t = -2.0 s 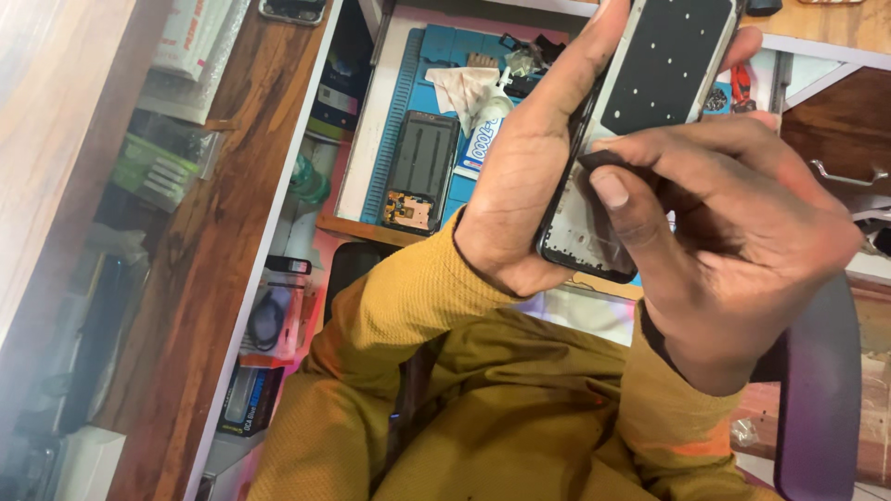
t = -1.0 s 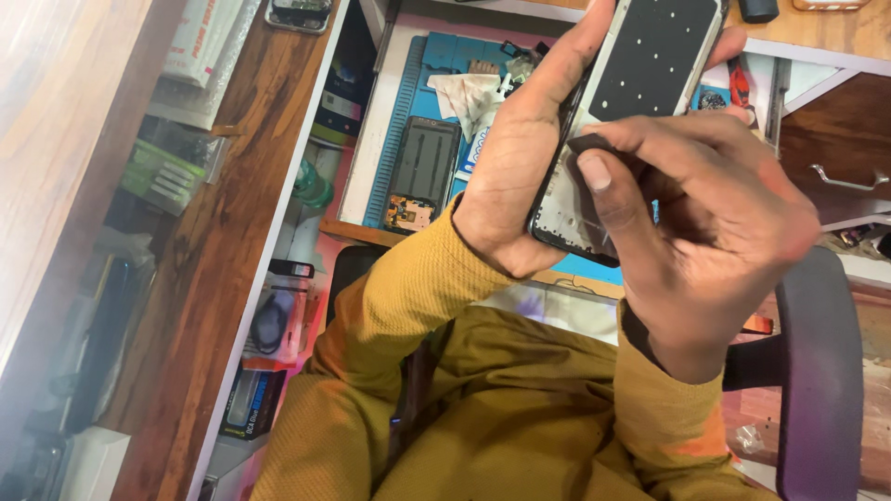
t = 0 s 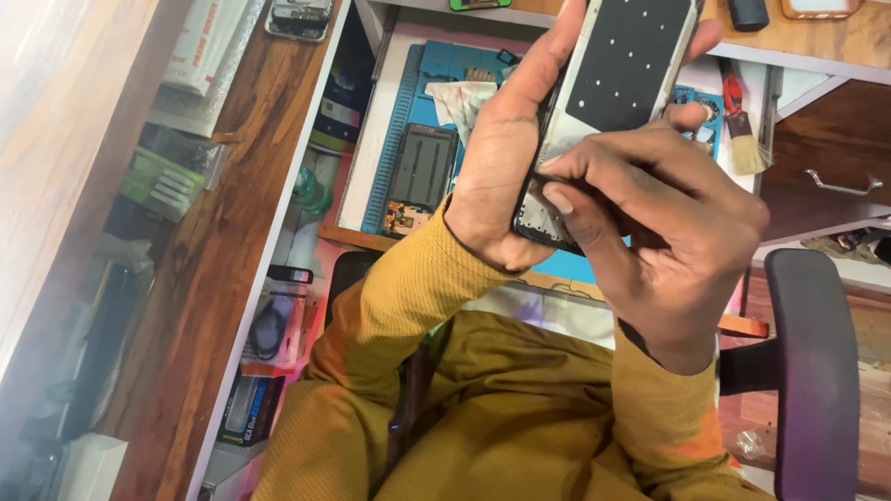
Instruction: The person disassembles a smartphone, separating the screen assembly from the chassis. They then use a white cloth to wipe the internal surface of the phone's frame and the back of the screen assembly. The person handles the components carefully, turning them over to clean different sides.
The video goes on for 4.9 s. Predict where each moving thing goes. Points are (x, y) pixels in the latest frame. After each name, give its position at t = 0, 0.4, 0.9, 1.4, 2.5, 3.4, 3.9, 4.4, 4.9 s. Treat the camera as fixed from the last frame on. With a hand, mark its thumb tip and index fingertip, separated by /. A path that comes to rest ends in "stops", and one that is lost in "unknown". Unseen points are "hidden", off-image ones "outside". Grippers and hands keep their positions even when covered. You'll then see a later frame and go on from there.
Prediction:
small black scraping pick: (553, 180) (557, 164) (559, 161) (553, 170) (557, 199) (550, 215) (575, 181) (562, 192) (570, 203)
left hand: (557, 24)/(652, 36) (547, 17)/(635, 30) (551, 16)/(641, 27) (555, 16)/(644, 29) (559, 16)/(662, 36) (561, 34)/(665, 40) (565, 41)/(663, 58) (565, 24)/(672, 37) (563, 36)/(674, 41)
right hand: (548, 181)/(569, 153) (556, 167)/(568, 141) (558, 159)/(573, 139) (546, 170)/(570, 147) (553, 189)/(574, 171) (554, 207)/(575, 181) (570, 183)/(593, 163) (556, 187)/(582, 168) (574, 200)/(591, 174)

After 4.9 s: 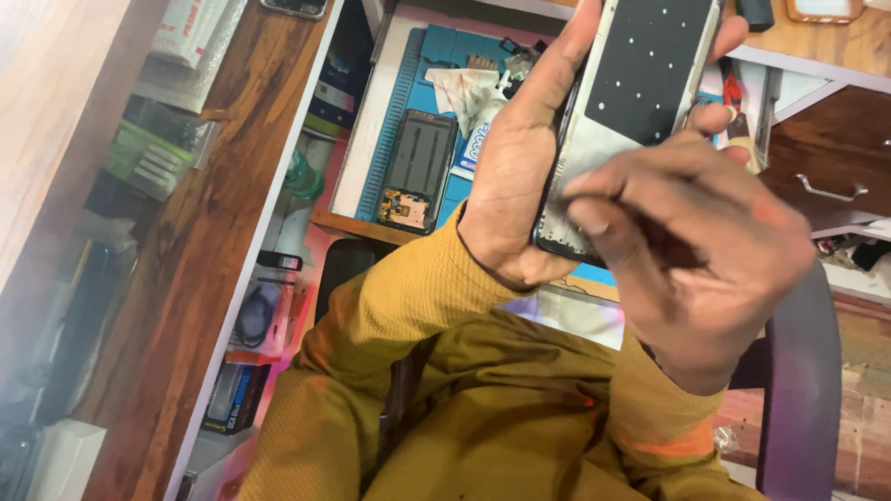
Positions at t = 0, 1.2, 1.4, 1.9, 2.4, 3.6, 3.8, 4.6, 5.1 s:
small black scraping pick: (575, 199) (572, 177) (565, 203) (562, 221) (561, 207) (565, 213) (571, 205) (575, 184) (547, 221)
left hand: (573, 26)/(686, 36) (558, 36)/(655, 50) (562, 37)/(665, 54) (566, 34)/(675, 41) (557, 22)/(657, 33) (560, 28)/(649, 41) (565, 26)/(657, 43) (571, 26)/(664, 42) (568, 26)/(664, 58)
right hand: (579, 196)/(598, 170) (568, 182)/(593, 155) (562, 202)/(588, 174) (559, 220)/(580, 190) (563, 208)/(580, 178) (567, 213)/(582, 178) (576, 206)/(595, 171) (581, 187)/(602, 154) (552, 211)/(574, 182)

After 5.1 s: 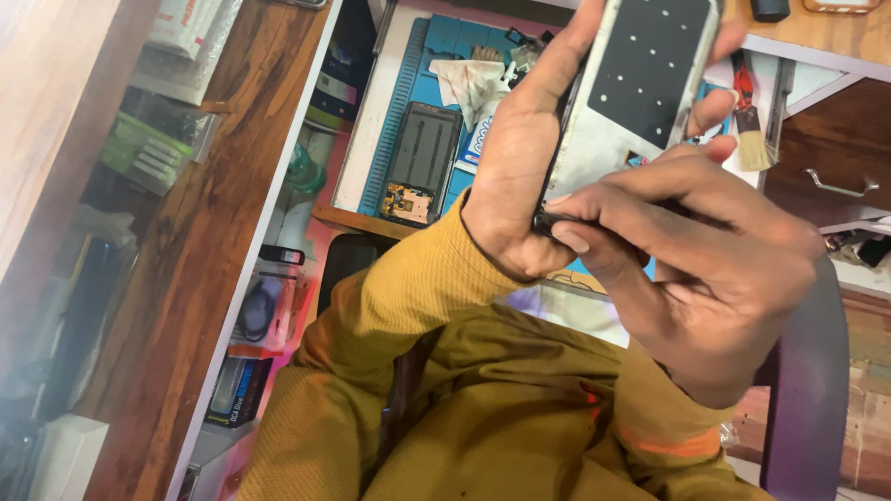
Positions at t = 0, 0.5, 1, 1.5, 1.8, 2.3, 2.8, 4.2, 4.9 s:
silver and black phone chassis: (629, 118) (631, 124) (622, 119) (630, 126) (668, 149) (797, 63) (777, 92) (637, 208) (637, 208)
small black scraping pick: (553, 220) (561, 240) (554, 222) (601, 207) (804, 83) hidden hidden (578, 176) (593, 170)
left hand: (575, 21)/(673, 54) (578, 28)/(680, 51) (577, 20)/(685, 46) (595, 34)/(698, 60) (667, 41)/(682, 10) (687, 163)/outside (757, 208)/(719, 7) (612, 255)/(602, 163) (609, 264)/(611, 168)
right hand: (558, 210)/(581, 180) (576, 232)/(572, 205) (569, 217)/(573, 189) (635, 184)/(630, 161) (791, 121)/(785, 106) (882, 95)/(871, 72) outside/(877, 89) (575, 181)/(584, 151) (591, 179)/(610, 153)

